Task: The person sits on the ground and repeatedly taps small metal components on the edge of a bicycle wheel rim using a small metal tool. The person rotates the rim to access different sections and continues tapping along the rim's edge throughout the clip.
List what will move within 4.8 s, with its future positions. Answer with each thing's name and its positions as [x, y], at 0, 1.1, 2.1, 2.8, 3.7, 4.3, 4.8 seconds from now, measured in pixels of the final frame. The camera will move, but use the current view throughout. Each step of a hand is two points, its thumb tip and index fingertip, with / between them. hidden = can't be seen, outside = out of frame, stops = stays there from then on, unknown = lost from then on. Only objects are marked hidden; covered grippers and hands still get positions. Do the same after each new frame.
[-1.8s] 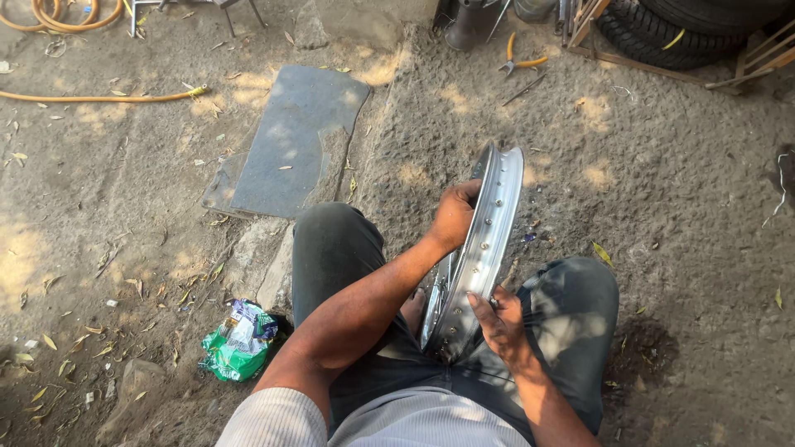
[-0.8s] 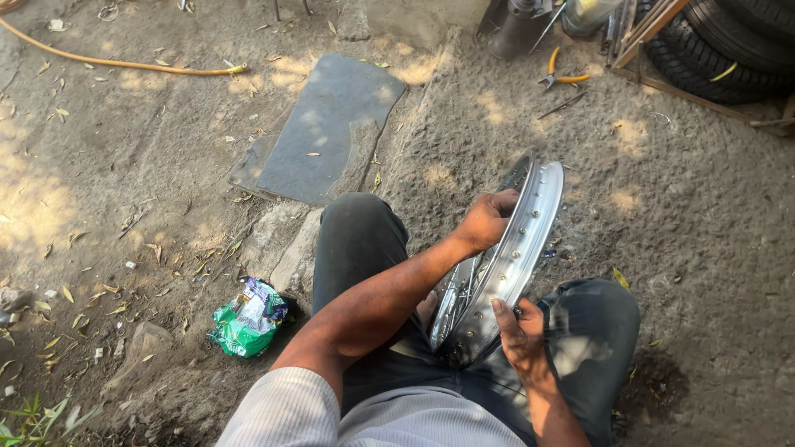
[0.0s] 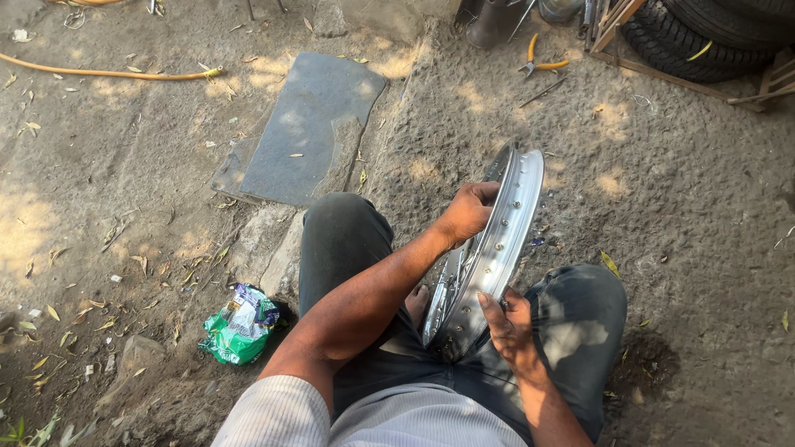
right hand: [482, 298]/[477, 288] [483, 299]/[475, 288] [480, 300]/[474, 302] [481, 301]/[475, 298] [481, 300]/[474, 298] [481, 303]/[474, 305] [480, 299]/[480, 311]

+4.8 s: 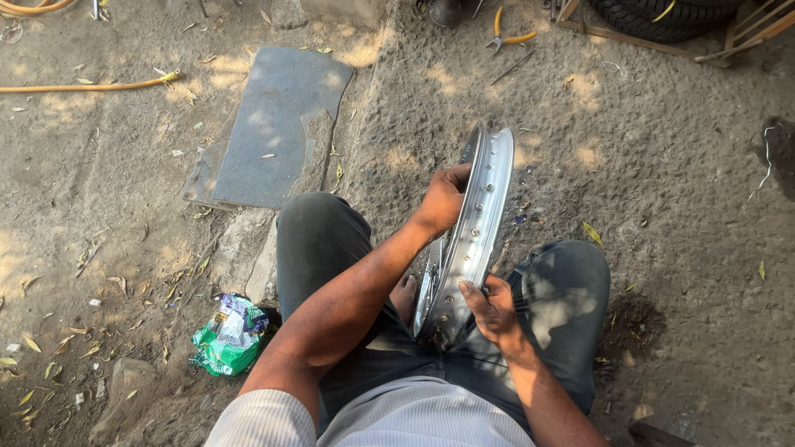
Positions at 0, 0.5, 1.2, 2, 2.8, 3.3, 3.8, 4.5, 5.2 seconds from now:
silver spoked wheel rim: [470, 233] [471, 235] [468, 235] [465, 237] [466, 238] [463, 238] [461, 240] [490, 246] [518, 233]
small metal tool: [484, 289] [485, 290] [483, 290] [528, 237] [494, 180] [491, 188] [494, 191] [664, 285] [582, 345]
left hand: [489, 194]/[491, 182] [484, 195]/[489, 187] [489, 190]/[491, 184] [485, 195]/[491, 192] [487, 192]/[488, 190] [470, 177]/[471, 166] [484, 172]/[474, 200] [480, 242]/[474, 244] [484, 223]/[497, 224]
right hand: [463, 286]/[465, 297] [465, 287]/[455, 285] [462, 290]/[458, 291] [498, 227]/[507, 212] [491, 184]/[498, 181] [489, 187]/[493, 177] [490, 191]/[495, 179] [650, 272]/[654, 268] [575, 337]/[571, 345]

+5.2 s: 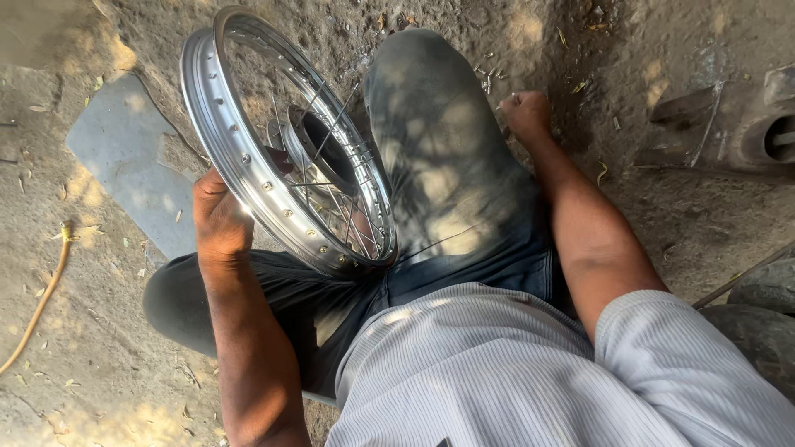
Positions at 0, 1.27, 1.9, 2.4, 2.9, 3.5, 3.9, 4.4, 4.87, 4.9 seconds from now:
silver spoked wheel rim: [288, 143] [264, 179] [273, 172] [267, 174] [271, 168] [260, 178] stops
small metal tool: [514, 99] [459, 4] [348, 122] [343, 128] stops
left hand: [249, 175]/[257, 163] [242, 167]/[241, 148] [252, 162]/[265, 154] [245, 161]/[246, 144] [250, 160]/[261, 152] [240, 160]/[235, 138] [235, 157]/[223, 132] [243, 149]/[246, 135] [239, 155]/[236, 133] [241, 155]/[244, 135]
right hand: [503, 100]/[507, 110] [435, 14]/[431, 10] [331, 132]/[330, 125] [325, 136]/[324, 129] stops

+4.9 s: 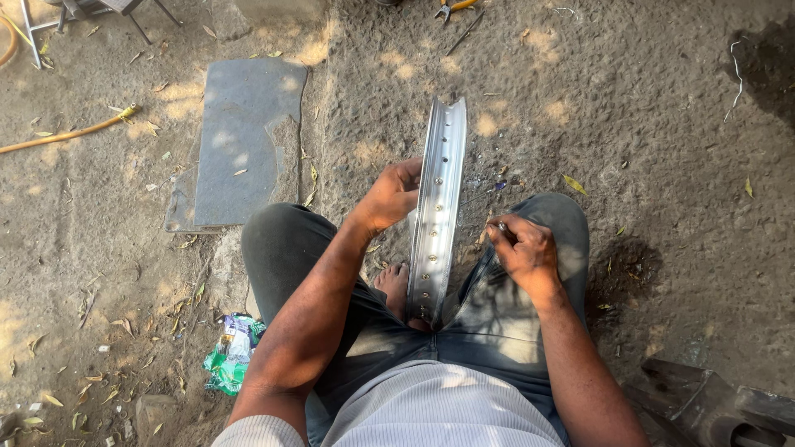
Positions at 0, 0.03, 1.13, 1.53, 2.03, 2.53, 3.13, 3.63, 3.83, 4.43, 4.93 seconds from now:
small metal tool: [506, 231] [505, 231] [476, 193] [450, 181] [461, 186] stops
right hand: [489, 227]/[491, 223] [489, 227]/[491, 222] [463, 194]/[462, 187] [433, 184]/[439, 165] [445, 193]/[450, 172] stops

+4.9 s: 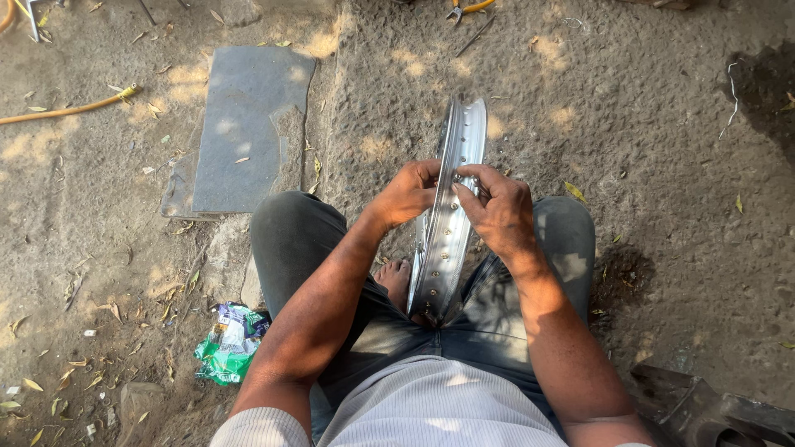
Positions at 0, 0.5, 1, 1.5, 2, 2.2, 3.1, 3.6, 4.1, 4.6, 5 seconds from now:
silver spoked wheel rim: [446, 211] [447, 212] [450, 210] [455, 225] [459, 199] [462, 200] [446, 202] [440, 225] stops
small metal tool: [477, 184] [473, 184] [489, 166] [637, 233] [582, 270] [577, 271] [461, 294] [457, 299] stops
left hand: [457, 194]/[460, 186] [457, 191]/[462, 175] [462, 188]/[465, 174] [442, 206]/[448, 202] [427, 217]/[438, 210] [433, 215]/[440, 208] [440, 198]/[447, 193] [441, 181]/[450, 180] [446, 177]/[448, 167] [446, 182]/[446, 171] [445, 183]/[446, 171]
right hand: [458, 188]/[461, 171] [456, 183]/[462, 167] [477, 162]/[478, 157] [608, 223]/[612, 220] [580, 269]/[580, 272] [576, 273]/[577, 274] [449, 303]/[449, 293] [440, 290]/[433, 281] [434, 290]/[425, 287] [435, 294]/[430, 289] [436, 292]/[432, 294]

